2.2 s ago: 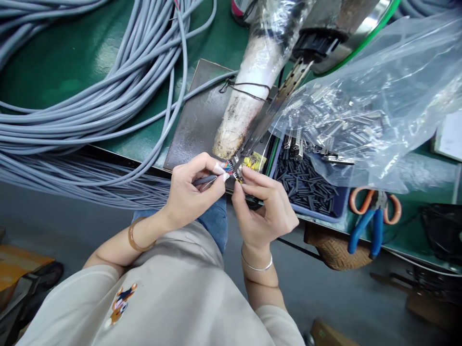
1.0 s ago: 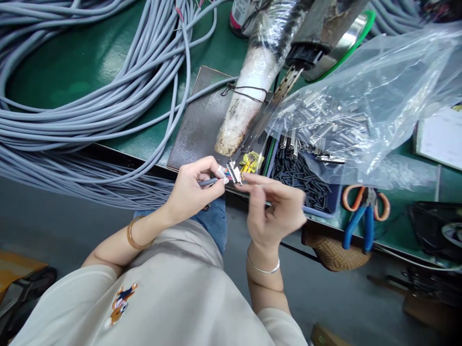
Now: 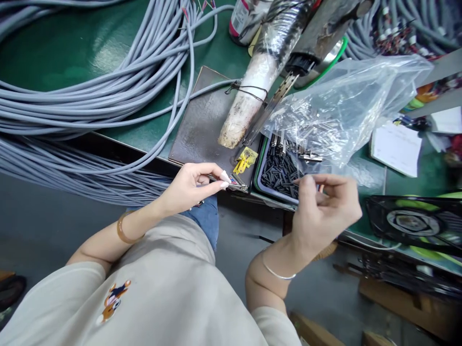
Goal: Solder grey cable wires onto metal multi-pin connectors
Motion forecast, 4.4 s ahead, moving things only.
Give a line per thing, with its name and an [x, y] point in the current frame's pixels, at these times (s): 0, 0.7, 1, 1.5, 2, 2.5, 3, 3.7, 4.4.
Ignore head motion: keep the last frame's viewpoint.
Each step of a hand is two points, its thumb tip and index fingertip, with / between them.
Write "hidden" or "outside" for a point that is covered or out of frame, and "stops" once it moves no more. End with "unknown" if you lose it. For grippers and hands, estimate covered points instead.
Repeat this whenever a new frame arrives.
grey cable: [213, 180] [209, 185] [209, 185] [207, 175] [208, 167] [208, 164] [208, 166] [208, 164] [206, 171]
metal multi-pin connector: [239, 185] [238, 177] [238, 177] [230, 166] [236, 161] [238, 157] [235, 159] [237, 157] [232, 161]
thin silver solder wire: [287, 161] [268, 161] [265, 158] [261, 154] [262, 152] [263, 147] [259, 144] [265, 150] [273, 159]
small black heat-shrink sleeve: [295, 181] [234, 183] hidden hidden hidden hidden hidden hidden hidden
left hand: [230, 186]/[226, 185] [226, 186]/[227, 184] [229, 191]/[229, 183] [227, 176]/[216, 176] [226, 166]/[219, 168] [229, 163]/[222, 165] [225, 165]/[220, 167] [227, 165]/[222, 166] [221, 171]/[217, 172]
right hand: [301, 174]/[301, 178] [239, 181]/[239, 193] [258, 188]/[260, 178] [236, 179]/[235, 183] [236, 174]/[239, 177] [236, 170]/[240, 173] [233, 170]/[237, 177] [235, 169]/[239, 176] [283, 192]/[316, 190]

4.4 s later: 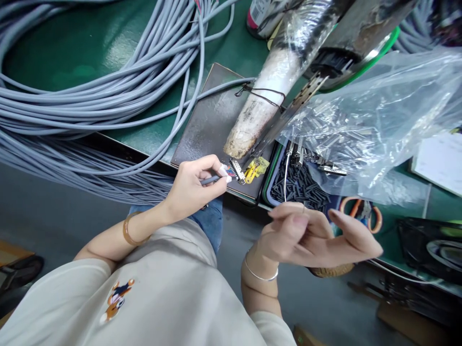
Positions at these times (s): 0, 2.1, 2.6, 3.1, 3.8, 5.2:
grey cable: hidden [173, 128] [212, 178] [265, 248] [220, 203] [221, 196]
thin silver solder wire: [286, 175] [300, 208] [308, 209] [327, 198] [270, 169] [272, 165]
left hand: [225, 181]/[221, 182] [179, 133]/[176, 125] unknown
right hand: [295, 214]/[338, 222] [283, 273]/[276, 243] [302, 249]/[289, 222] [334, 204]/[317, 188] [237, 195]/[235, 205] [245, 189]/[241, 195]

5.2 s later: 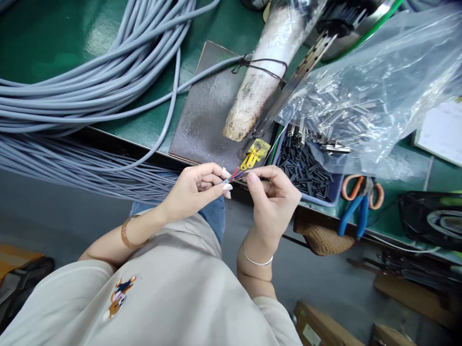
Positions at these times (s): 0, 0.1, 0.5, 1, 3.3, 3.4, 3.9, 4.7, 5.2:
grey cable: [222, 183] [222, 183] [224, 185] [221, 179] [142, 183] [188, 180] [212, 179] [213, 174] [218, 164]
metal multi-pin connector: hidden hidden hidden hidden [305, 182] [261, 191] [244, 183] [239, 175] [247, 163]
left hand: [243, 192]/[228, 181] [242, 194]/[229, 182] [241, 196]/[230, 185] [239, 187]/[221, 179] [177, 181]/[159, 174] [206, 178]/[187, 174] [235, 189]/[220, 185] [236, 180]/[223, 177] [240, 170]/[225, 169]
right hand: [247, 174]/[242, 180] [242, 176]/[240, 181] [237, 178]/[238, 183] [234, 184]/[235, 193] [304, 185]/[313, 190] [271, 193]/[282, 200] [258, 172]/[265, 182] [243, 185]/[247, 188] [248, 178]/[254, 184]

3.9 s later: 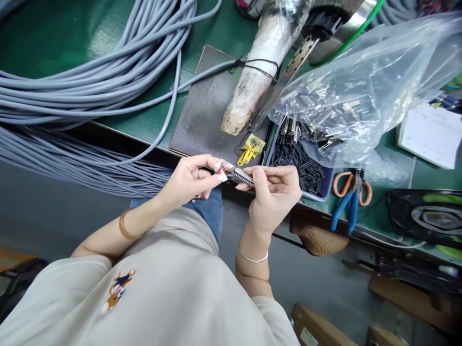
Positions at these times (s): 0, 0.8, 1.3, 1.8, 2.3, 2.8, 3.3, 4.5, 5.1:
grey cable: [211, 172] [212, 166] [216, 158] [216, 153] [217, 153] [217, 154] [218, 154] [218, 157] [215, 158]
metal multi-pin connector: [241, 176] [236, 168] [244, 158] [244, 153] [243, 154] [242, 151] stops
left hand: [232, 180]/[218, 177] [233, 172]/[221, 170] [237, 163]/[223, 162] [238, 158]/[224, 156] [240, 159]/[224, 158] [242, 157]/[225, 158] [243, 157]/[223, 158] [237, 159]/[223, 160] [237, 157]/[229, 157]
right hand: [254, 165]/[260, 175] [240, 178]/[244, 180] [245, 172]/[251, 177] [243, 167]/[248, 171] [243, 168]/[247, 173] [242, 163]/[246, 167] [242, 166]/[247, 171] [244, 164]/[249, 171] [240, 160]/[245, 165]

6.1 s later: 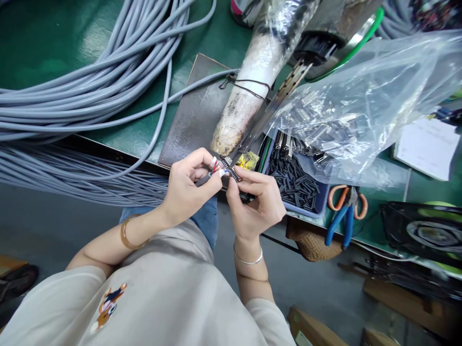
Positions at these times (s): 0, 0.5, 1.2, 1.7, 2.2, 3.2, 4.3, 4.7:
grey cable: [204, 178] [203, 177] [204, 180] [205, 180] [207, 180] [204, 180] [211, 201] [210, 200]
metal multi-pin connector: [230, 169] [231, 169] [232, 172] [229, 172] [232, 170] [229, 172] [232, 197] [228, 194]
left hand: [224, 175]/[214, 177] [225, 173]/[214, 176] [228, 180]/[215, 179] [224, 174]/[215, 179] [223, 174]/[219, 182] [221, 174]/[212, 182] [223, 214]/[222, 200] [221, 208]/[223, 196]
right hand: [229, 179]/[234, 189] [226, 177]/[230, 185] [226, 186]/[234, 186] [229, 184]/[232, 192] [230, 182]/[235, 190] [226, 185]/[229, 193] [230, 200]/[226, 189] [232, 201]/[229, 191]

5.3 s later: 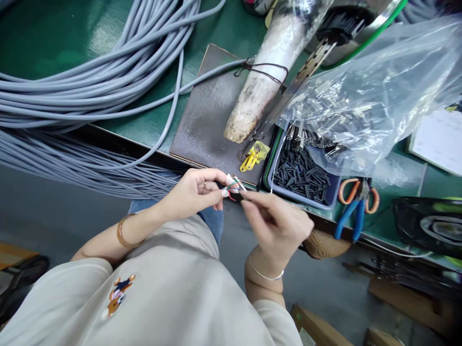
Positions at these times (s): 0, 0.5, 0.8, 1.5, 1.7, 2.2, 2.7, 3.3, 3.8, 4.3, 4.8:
grey cable: [219, 190] [219, 192] [213, 192] [188, 191] [190, 189] [213, 181] [216, 176] [216, 165] [215, 167] stops
metal multi-pin connector: [238, 183] [237, 182] [237, 181] [216, 193] [216, 187] [237, 175] [242, 165] [244, 156] [241, 156] stops
thin silver solder wire: [276, 163] [276, 155] [276, 157] [278, 170] [282, 172] [273, 154] [279, 150] [279, 139] stops
left hand: [234, 200]/[234, 190] [235, 200]/[233, 193] [243, 196]/[234, 192] [197, 191]/[186, 191] [199, 188]/[187, 186] [235, 188]/[222, 180] [237, 177]/[231, 179] [233, 166]/[233, 171] stops
right hand: [241, 198]/[239, 194] [239, 187]/[238, 192] [241, 189]/[240, 195] [243, 213]/[250, 223] [243, 207]/[247, 218] [239, 185]/[242, 187] [245, 182]/[250, 187] [246, 171]/[249, 175] stops

